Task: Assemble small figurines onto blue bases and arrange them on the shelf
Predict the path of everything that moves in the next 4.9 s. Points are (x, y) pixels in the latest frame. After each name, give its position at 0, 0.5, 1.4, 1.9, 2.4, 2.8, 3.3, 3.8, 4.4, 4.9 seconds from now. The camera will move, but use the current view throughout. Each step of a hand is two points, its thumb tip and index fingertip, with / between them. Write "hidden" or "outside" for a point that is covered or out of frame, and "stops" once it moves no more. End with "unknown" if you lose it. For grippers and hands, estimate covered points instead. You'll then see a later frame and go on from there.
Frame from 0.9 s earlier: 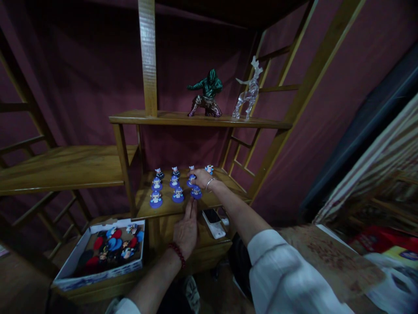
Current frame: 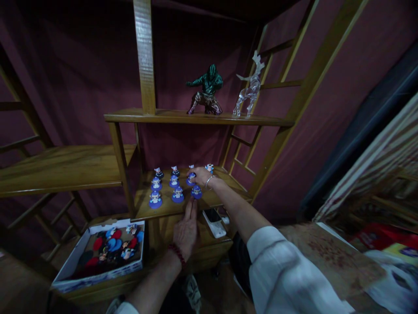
right hand: (192, 181)/(187, 175) (191, 181)/(187, 174) (190, 172)/(186, 166) (215, 179)/(220, 171) (204, 183)/(209, 175) (205, 182)/(209, 176) (205, 182)/(210, 174) (211, 191)/(210, 185) (198, 198)/(198, 185) (194, 194)/(193, 186)

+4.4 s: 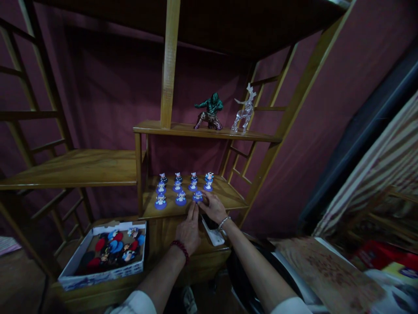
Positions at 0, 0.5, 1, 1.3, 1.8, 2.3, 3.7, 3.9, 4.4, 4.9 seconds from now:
left hand: (192, 236)/(197, 204) (193, 234)/(197, 205) (192, 231)/(198, 207) (192, 232)/(198, 206) (191, 233)/(197, 205) (191, 234)/(197, 205) (195, 238)/(193, 214) stops

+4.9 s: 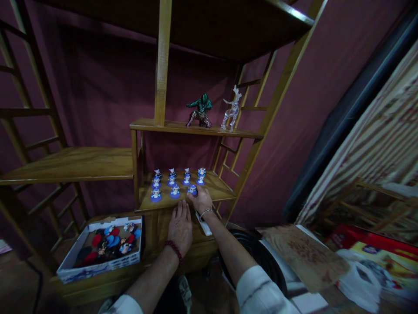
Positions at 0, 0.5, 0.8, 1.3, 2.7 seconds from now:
left hand: (187, 225)/(187, 205) (188, 225)/(187, 205) (187, 226)/(187, 205) (190, 228)/(188, 208) (120, 259)/(126, 253)
right hand: (189, 193)/(192, 187) (189, 194)/(193, 187) (190, 195)/(195, 185) (197, 206)/(197, 201) (131, 246)/(123, 245)

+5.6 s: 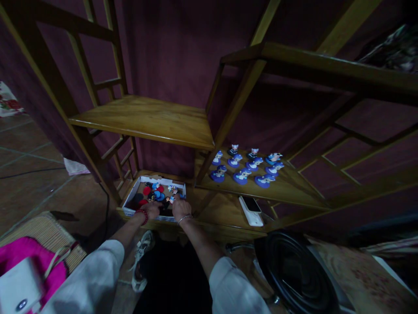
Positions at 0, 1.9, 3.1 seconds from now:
left hand: (164, 211)/(164, 207) (153, 198)/(152, 194) (151, 198)/(151, 200)

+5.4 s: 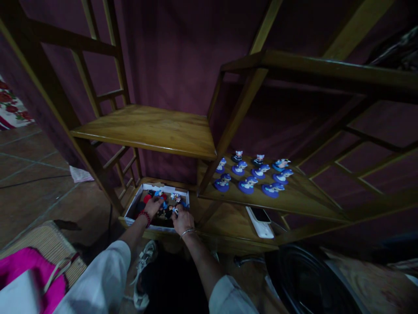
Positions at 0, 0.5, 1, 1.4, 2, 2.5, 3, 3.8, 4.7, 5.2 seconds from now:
small black-haired figurine: (175, 210) (175, 208) (177, 207) (179, 214) (181, 221) (182, 219) (183, 222) (199, 231) (201, 242) (194, 248)
light blue round base: (157, 195) (161, 202) (162, 207) (164, 216) (166, 224) (165, 221) (173, 227) (187, 236) (186, 249) (181, 254)
left hand: (164, 198)/(164, 200) (159, 200)/(162, 199) (158, 206)/(164, 202) (160, 214)/(166, 209) (163, 222)/(162, 221) (164, 220)/(162, 219) (170, 227)/(170, 226) (184, 240)/(184, 227) (182, 253)/(183, 240) (178, 258)/(178, 243)
right hand: (176, 213)/(176, 210) (176, 210)/(175, 208) (178, 209)/(177, 204) (179, 216)/(178, 209) (182, 224)/(181, 217) (181, 222)/(180, 216) (183, 224)/(183, 216) (197, 235)/(195, 222) (201, 250)/(199, 233) (194, 256)/(194, 236)

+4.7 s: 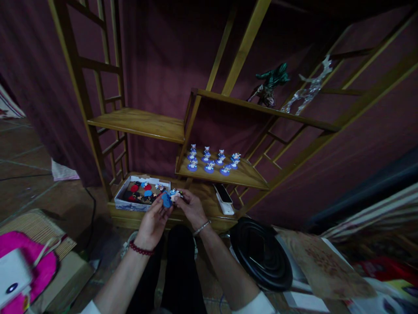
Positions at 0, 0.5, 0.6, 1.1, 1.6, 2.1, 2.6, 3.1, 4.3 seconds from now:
small black-haired figurine: (176, 194) (171, 196) (171, 197) (166, 196) (163, 197) (167, 198) (167, 200) (168, 199) (171, 198)
light blue round base: (166, 200) (162, 201) (162, 203) (159, 202) (158, 203) (161, 204) (163, 206) (165, 206) (167, 205)
left hand: (163, 202)/(164, 195) (160, 203)/(161, 195) (159, 203)/(160, 196) (157, 203)/(157, 196) (155, 203)/(155, 199) (158, 204)/(159, 201) (159, 204)/(162, 201) (160, 205)/(163, 202) (163, 205)/(166, 204)
right hand: (175, 197)/(175, 191) (170, 198)/(171, 192) (169, 198)/(170, 192) (165, 199)/(166, 192) (164, 200)/(163, 192) (167, 202)/(165, 193) stops

